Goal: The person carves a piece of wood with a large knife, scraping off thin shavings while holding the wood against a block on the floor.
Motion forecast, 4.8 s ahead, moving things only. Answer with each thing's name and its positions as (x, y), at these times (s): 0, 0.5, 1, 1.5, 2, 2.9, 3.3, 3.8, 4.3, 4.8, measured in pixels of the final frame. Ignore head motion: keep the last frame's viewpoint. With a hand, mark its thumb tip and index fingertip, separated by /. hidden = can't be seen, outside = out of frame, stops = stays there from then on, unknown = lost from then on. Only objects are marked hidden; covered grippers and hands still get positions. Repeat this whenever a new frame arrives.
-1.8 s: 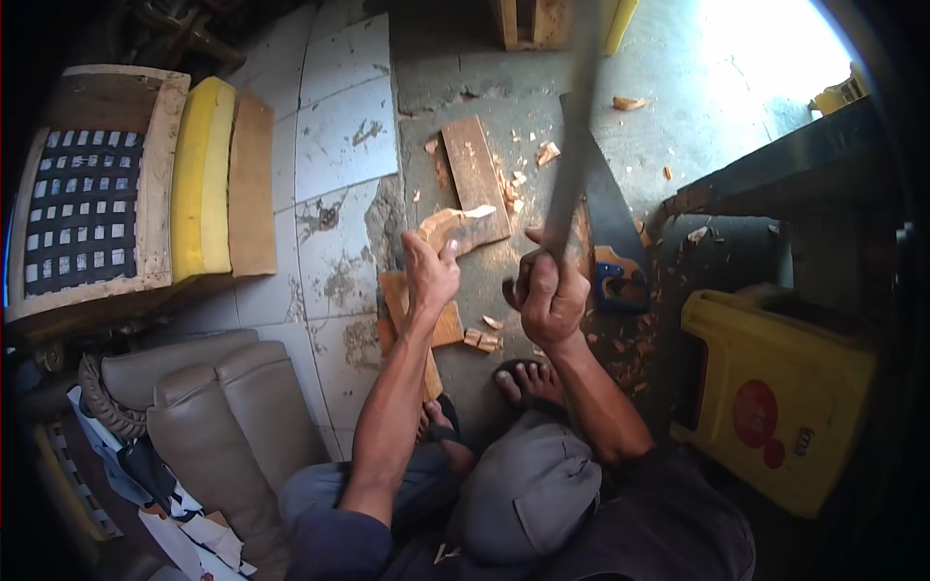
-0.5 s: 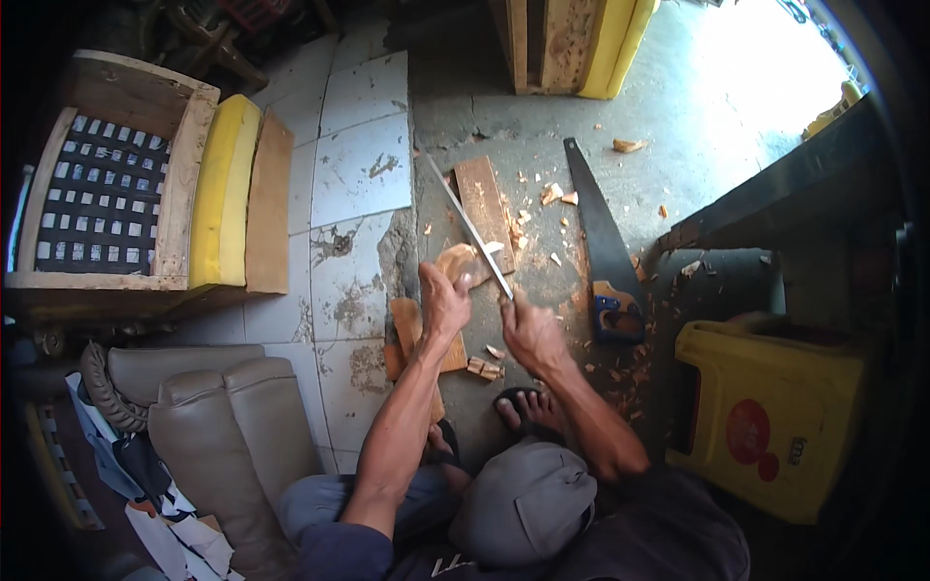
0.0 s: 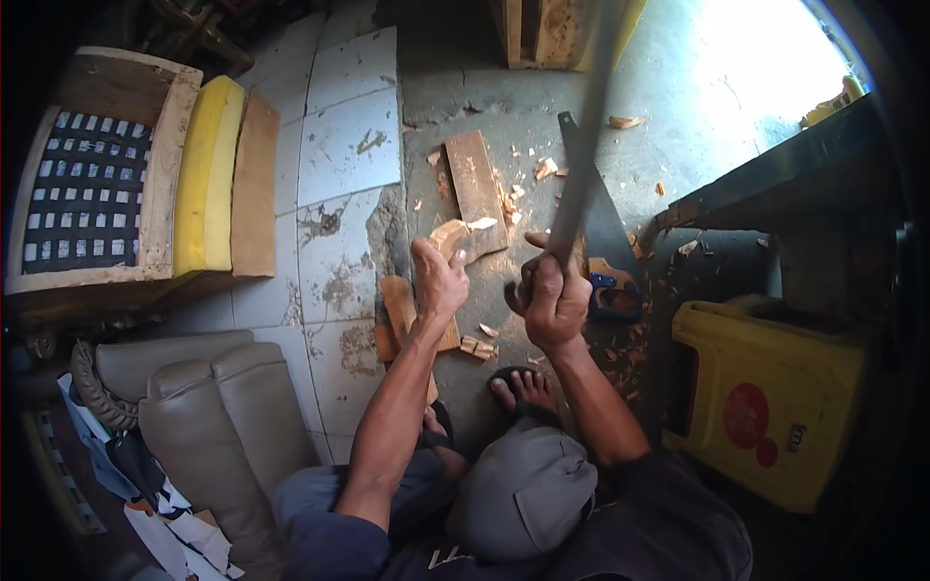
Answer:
large long-bladed knife: (581, 163) (487, 229) (508, 147) (485, 223) (478, 153) (460, 187) (489, 163) (493, 210) (500, 217) (517, 214)
curved piece of wood: (452, 234) (464, 235) (451, 234) (468, 232) (457, 231) (457, 230) (464, 226) (470, 226) stops
left hand: (460, 251)/(432, 245) (471, 252)/(444, 246) (459, 251)/(431, 245) (475, 249)/(448, 241) (464, 254)/(439, 242) (465, 241)/(443, 230) (470, 244)/(446, 231) (473, 239)/(446, 225) (477, 245)/(452, 233) (475, 249)/(451, 238)
right hand: (539, 261)/(528, 241) (514, 283)/(518, 281) (513, 255)/(505, 243) (518, 277)/(522, 276) (507, 259)/(505, 254) (506, 260)/(507, 255) (514, 262)/(513, 255) (521, 257)/(527, 258) (530, 267)/(536, 266) (538, 262)/(543, 262)

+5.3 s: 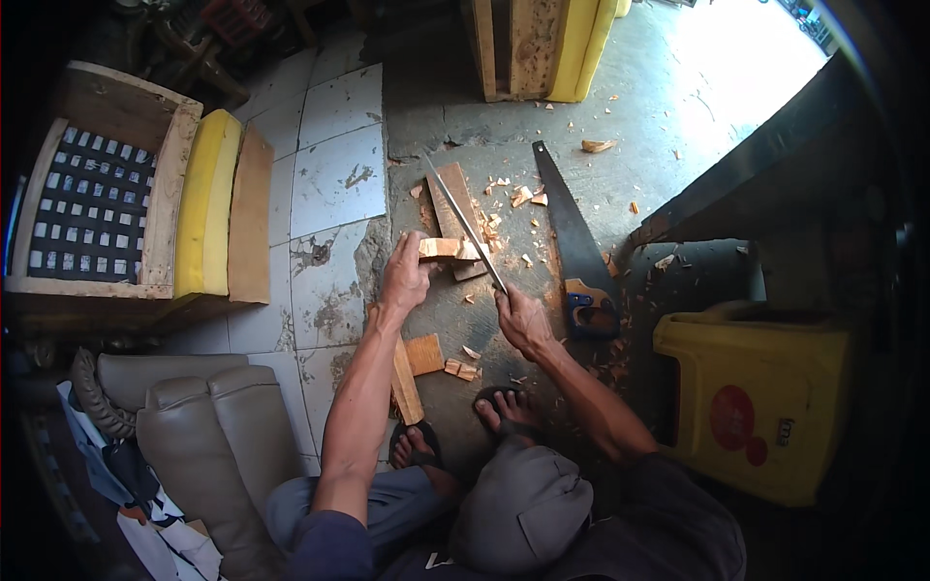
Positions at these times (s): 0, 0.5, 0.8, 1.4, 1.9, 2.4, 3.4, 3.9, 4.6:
large long-bladed knife: (472, 237) (473, 249) (466, 251) (511, 176) (463, 253) (492, 170) (478, 223) (491, 183) (445, 224)
left hand: (431, 261)/(424, 244) (413, 258)/(412, 238) (407, 261)/(412, 234) (399, 274)/(405, 253) (404, 263)/(410, 247) (396, 270)/(401, 256) (426, 264)/(436, 250) (429, 258)/(431, 254) (404, 265)/(415, 249)
right hand: (499, 293)/(500, 287) (495, 295)/(502, 298) (493, 290)/(503, 295) (502, 272)/(491, 269) (490, 294)/(491, 295) (492, 268)/(488, 261) (508, 294)/(506, 286) (507, 275)/(502, 263) (482, 272)/(480, 269)

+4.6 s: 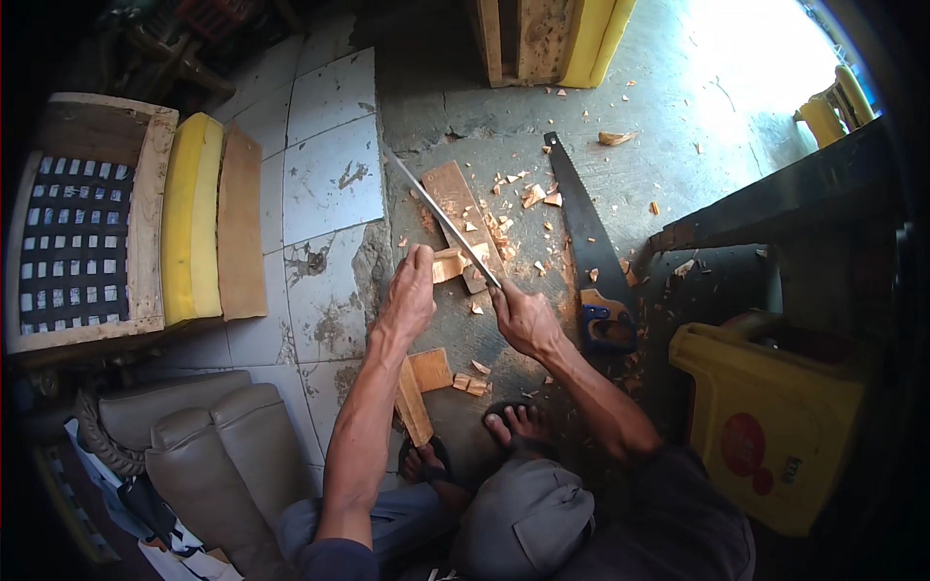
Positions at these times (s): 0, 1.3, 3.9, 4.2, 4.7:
large long-bladed knife: (456, 234) (499, 240) (478, 231) (484, 239) (511, 190)
curved piece of wood: (448, 264) (477, 273) (461, 262) (449, 254) (450, 254)
left hand: (413, 279)/(423, 263) (473, 296)/(472, 286) (443, 287)/(439, 269) (439, 273)/(422, 255) (433, 277)/(419, 255)
right hand: (498, 288)/(495, 283) (523, 308)/(521, 297) (510, 287)/(515, 286) (504, 290)/(509, 288) (507, 276)/(501, 274)

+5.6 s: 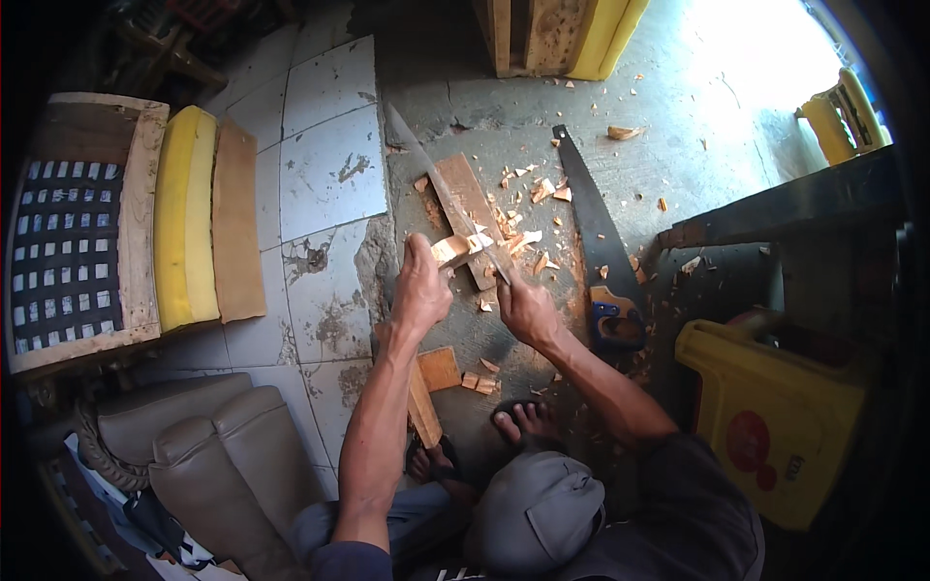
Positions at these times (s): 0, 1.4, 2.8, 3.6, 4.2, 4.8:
large long-bladed knife: (462, 218) (505, 187) (478, 208) (498, 227) (486, 228) (504, 257)
curved piece of wood: (452, 250) (455, 239) (457, 232) (464, 235) (472, 226) (491, 218)
left hand: (443, 270)/(423, 249) (446, 264)/(427, 243) (438, 260)/(434, 235) (452, 256)/(445, 232) (467, 250)/(455, 224) (472, 236)/(466, 209)
right hand: (501, 281)/(502, 279) (518, 285)/(518, 279) (512, 288)/(517, 286) (516, 278)/(525, 280) (516, 284)/(523, 286) (515, 298)/(517, 307)

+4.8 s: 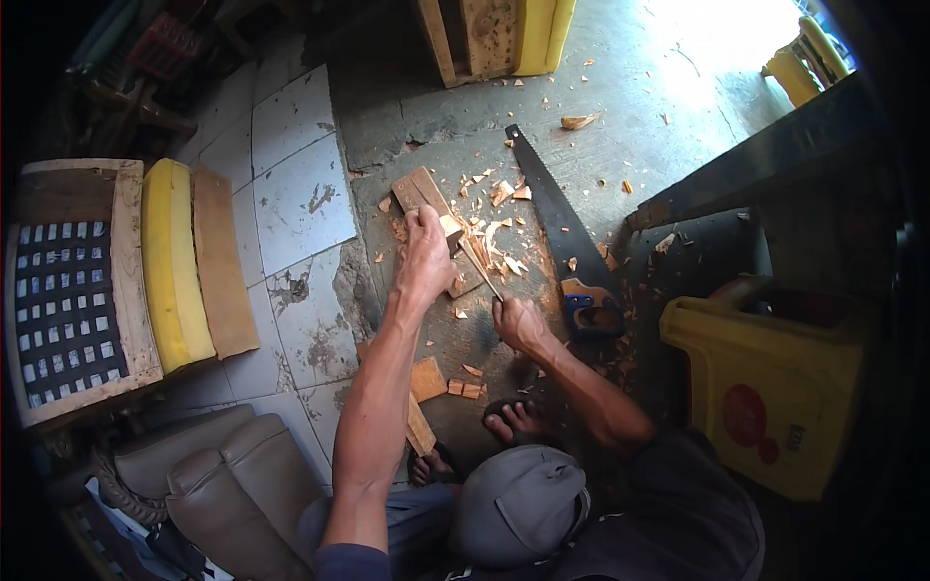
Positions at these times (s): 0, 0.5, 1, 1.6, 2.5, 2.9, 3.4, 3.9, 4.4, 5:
large long-bladed knife: (472, 261) (476, 280) (485, 300) (497, 256) (497, 283) (495, 283) (526, 309) (524, 304) (529, 306) (527, 296)
curved piece of wood: (448, 228) (433, 221) (435, 242) (429, 271) (416, 274) (414, 245) (414, 199) (425, 197) (427, 205) (411, 239)
left hand: (433, 248)/(422, 224) (423, 245)/(416, 216) (421, 247)/(411, 220) (432, 308)/(405, 299) (414, 276)/(401, 257) (394, 249)/(382, 235) (431, 207)/(402, 208) (453, 216)/(412, 212) (440, 217)/(425, 209) (416, 265)/(402, 241)
right hand: (488, 300)/(492, 309) (502, 319)/(508, 324) (511, 334)/(518, 337) (495, 320)/(494, 335) (516, 338)/(514, 347) (520, 338)/(521, 337) (555, 361)/(561, 339) (545, 370)/(560, 335) stops

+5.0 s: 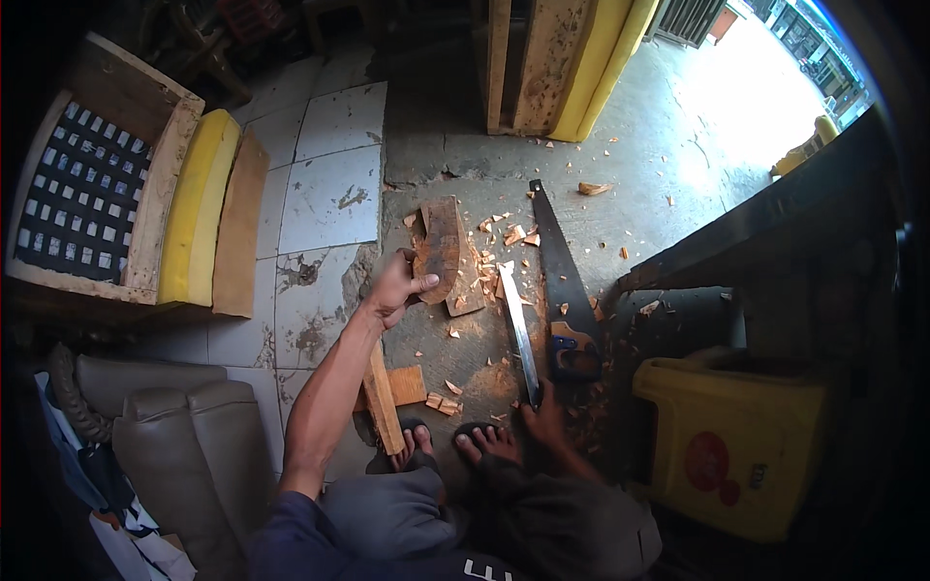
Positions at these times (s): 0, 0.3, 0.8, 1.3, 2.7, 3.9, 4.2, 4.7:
large long-bladed knife: (522, 337) (526, 335) (522, 323) (518, 323) (517, 324) (498, 303) (440, 243) (429, 266)
curved piece of wood: (437, 253) (442, 303) (422, 305) (415, 298) (416, 292) (440, 304) (429, 303) (427, 304)
left hand: (437, 275)/(428, 254) (418, 297)/(433, 299) (401, 311)/(431, 315) (387, 312)/(438, 311) (422, 300)/(422, 281) (430, 295)/(453, 306) (423, 304)/(444, 309) (424, 301)/(443, 311)
right hand: (527, 404)/(545, 377) (529, 401)/(545, 374) (521, 382)/(533, 362) (523, 389)/(540, 362) (523, 393)/(537, 365) (510, 352)/(515, 331) (485, 327)/(487, 309) (483, 326)/(488, 323)

